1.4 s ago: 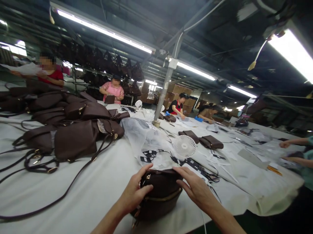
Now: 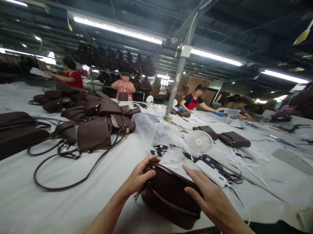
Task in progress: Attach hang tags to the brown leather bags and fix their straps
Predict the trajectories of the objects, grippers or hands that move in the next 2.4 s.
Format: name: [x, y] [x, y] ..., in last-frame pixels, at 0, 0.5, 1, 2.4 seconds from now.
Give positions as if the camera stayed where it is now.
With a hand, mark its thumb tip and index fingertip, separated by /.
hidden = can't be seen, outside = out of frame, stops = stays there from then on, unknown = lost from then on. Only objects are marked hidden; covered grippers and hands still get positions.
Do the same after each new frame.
brown leather bag: [171, 196] [171, 196] [177, 193] [169, 202]
left hand: [156, 173]/[159, 159] [154, 178]/[157, 164] [160, 183]/[159, 166] [162, 189]/[163, 181]
right hand: [186, 184]/[181, 167] [165, 170]/[156, 159] [162, 169]/[154, 170] [165, 175]/[159, 179]

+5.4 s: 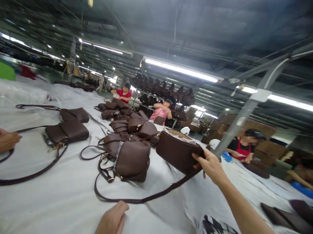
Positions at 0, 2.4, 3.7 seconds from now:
brown leather bag: [179, 151] outside outside
left hand: [123, 213]/[129, 210] outside outside
right hand: [194, 155]/[193, 150] outside outside

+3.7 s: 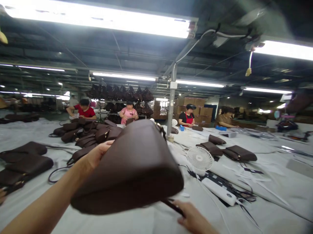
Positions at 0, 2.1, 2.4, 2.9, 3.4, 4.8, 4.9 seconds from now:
brown leather bag: [132, 168] hidden [153, 212] [153, 212] [153, 212] [156, 214] [156, 214]
black hang tag: hidden [209, 184] [202, 201] hidden hidden [140, 215] [140, 214]
right hand: [185, 210]/[178, 199] [180, 152]/[183, 155] [170, 172]/[175, 177] outside [124, 230]/outside [129, 189]/[132, 193] [129, 189]/[132, 191]

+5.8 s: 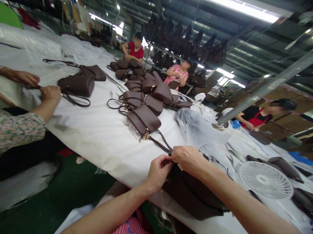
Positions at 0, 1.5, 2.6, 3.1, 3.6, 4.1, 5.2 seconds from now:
brown leather bag: [195, 193] [196, 192] [196, 194] [196, 193] [195, 193] [197, 194] [200, 187]
left hand: [172, 165]/[174, 162] [167, 151]/[171, 155] [171, 154]/[168, 157] [171, 154]/[167, 157] [170, 154]/[166, 157] [165, 154]/[161, 154] [162, 151]/[167, 144]
right hand: [178, 158]/[177, 162] [173, 156]/[169, 159] [175, 156]/[170, 160] [175, 157]/[170, 159] [175, 156]/[170, 160] [178, 156]/[176, 161] [166, 175]/[164, 172]

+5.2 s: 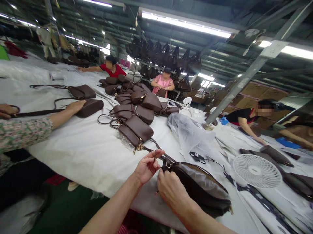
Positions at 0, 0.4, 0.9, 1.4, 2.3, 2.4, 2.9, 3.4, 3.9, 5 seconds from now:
brown leather bag: [198, 192] [198, 192] [186, 184] [183, 181] [188, 194] [191, 194] [194, 188] [192, 187] [197, 192] [189, 181]
left hand: [156, 160]/[159, 152] [155, 154]/[156, 150] [150, 156]/[155, 153] [153, 156]/[155, 155] [171, 166]/[171, 166] [176, 166]/[176, 154] [178, 156]/[182, 151] [173, 147]/[174, 149] [197, 161]/[207, 160] [221, 143]/[216, 143]
right hand: [163, 184]/[161, 182] [159, 180]/[159, 183] [165, 162]/[162, 164] unknown

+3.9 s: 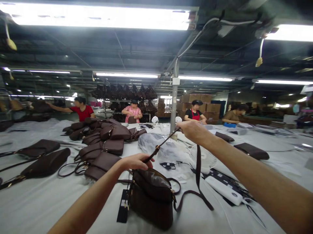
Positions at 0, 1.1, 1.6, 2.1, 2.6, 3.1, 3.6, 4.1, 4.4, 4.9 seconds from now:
brown leather bag: [151, 198] [150, 193] [149, 192] [147, 185] [144, 187] [147, 188] [145, 191] [147, 195] [147, 195] [149, 190]
left hand: [145, 171]/[154, 166] [156, 149]/[154, 150] [148, 150]/[143, 149] [135, 138]/[135, 144] [148, 151]/[146, 152] [143, 141]/[145, 146] [136, 139]/[133, 143] [151, 158]/[149, 157] [153, 161]/[151, 160] [149, 162]/[147, 163]
right hand: [185, 130]/[178, 132] [181, 127]/[178, 131] [187, 144]/[190, 148] unknown

